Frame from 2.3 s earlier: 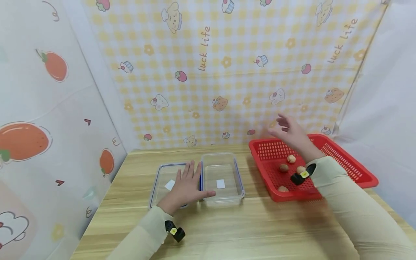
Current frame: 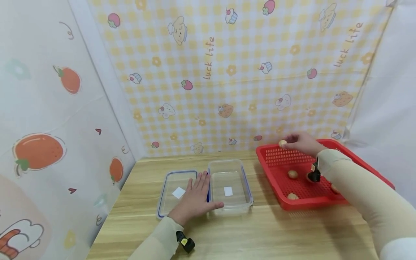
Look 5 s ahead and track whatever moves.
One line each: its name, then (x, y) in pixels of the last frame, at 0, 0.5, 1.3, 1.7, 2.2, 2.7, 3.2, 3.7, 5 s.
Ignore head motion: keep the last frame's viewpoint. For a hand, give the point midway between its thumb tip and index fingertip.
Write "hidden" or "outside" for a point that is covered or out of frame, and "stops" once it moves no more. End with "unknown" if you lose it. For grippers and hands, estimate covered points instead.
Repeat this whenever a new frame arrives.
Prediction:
walnut: (283, 144) (262, 137) (225, 153) (219, 163) (214, 171) (214, 174) stops
right hand: (280, 144) (259, 137) (221, 154) (215, 164) (211, 172) (211, 175) (211, 175) (212, 168) (281, 164)

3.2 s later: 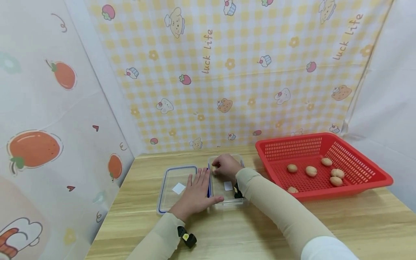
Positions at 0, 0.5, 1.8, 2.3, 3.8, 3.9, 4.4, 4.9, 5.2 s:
walnut: (292, 190) (292, 190) (292, 190) (292, 190) (295, 194) (293, 192) (282, 178) (280, 173) (278, 162)
right hand: (210, 171) (211, 163) (280, 158) (286, 170) (294, 196) (293, 195) (279, 182) (278, 177) (275, 165)

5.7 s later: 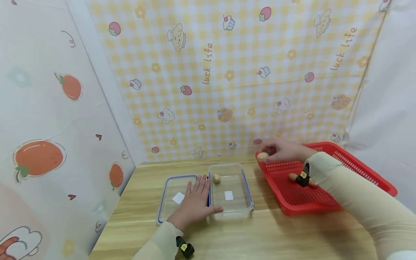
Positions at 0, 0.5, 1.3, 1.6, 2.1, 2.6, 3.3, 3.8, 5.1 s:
walnut: (263, 157) (242, 160) (225, 166) (223, 170) (223, 176) stops
right hand: (259, 160) (238, 162) (221, 168) (221, 171) (222, 177) (221, 178) (223, 161) (251, 147) (287, 172)

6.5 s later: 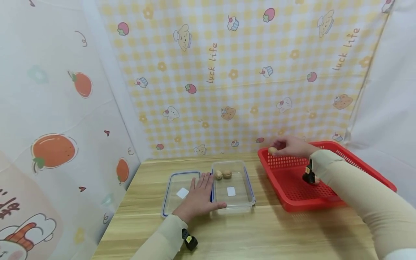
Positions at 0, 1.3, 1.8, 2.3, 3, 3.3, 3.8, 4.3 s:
walnut: (272, 151) (233, 158) (225, 166) (219, 172) (218, 175) (218, 177) (219, 180) (220, 181)
right hand: (270, 153) (230, 160) (222, 168) (216, 173) (214, 177) (215, 179) (216, 183) (217, 167)

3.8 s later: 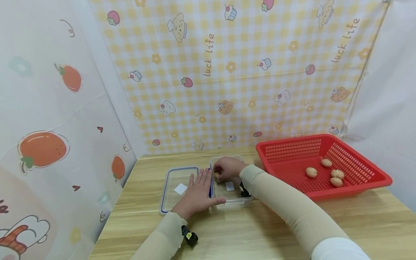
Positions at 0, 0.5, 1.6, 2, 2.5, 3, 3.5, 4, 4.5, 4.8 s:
walnut: (311, 172) (311, 172) (311, 172) (311, 172) (311, 172) (311, 172) (312, 172) (306, 155) (287, 149) (276, 147)
right hand: (214, 179) (215, 163) (283, 136) (299, 148) (306, 156) (308, 165) (310, 172) (304, 155) (286, 149) (273, 146)

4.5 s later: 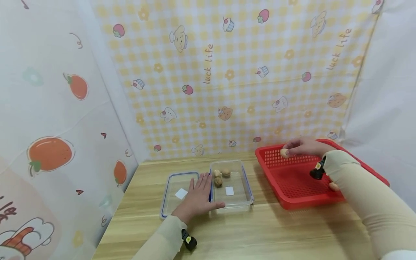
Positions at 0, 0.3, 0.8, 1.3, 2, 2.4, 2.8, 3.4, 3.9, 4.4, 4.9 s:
walnut: (285, 152) (273, 150) (252, 153) (234, 160) (226, 172) (225, 176) stops
right hand: (284, 152) (272, 150) (250, 153) (232, 159) (222, 172) (222, 176) (222, 178) (232, 155) (278, 139) (307, 146) (316, 157)

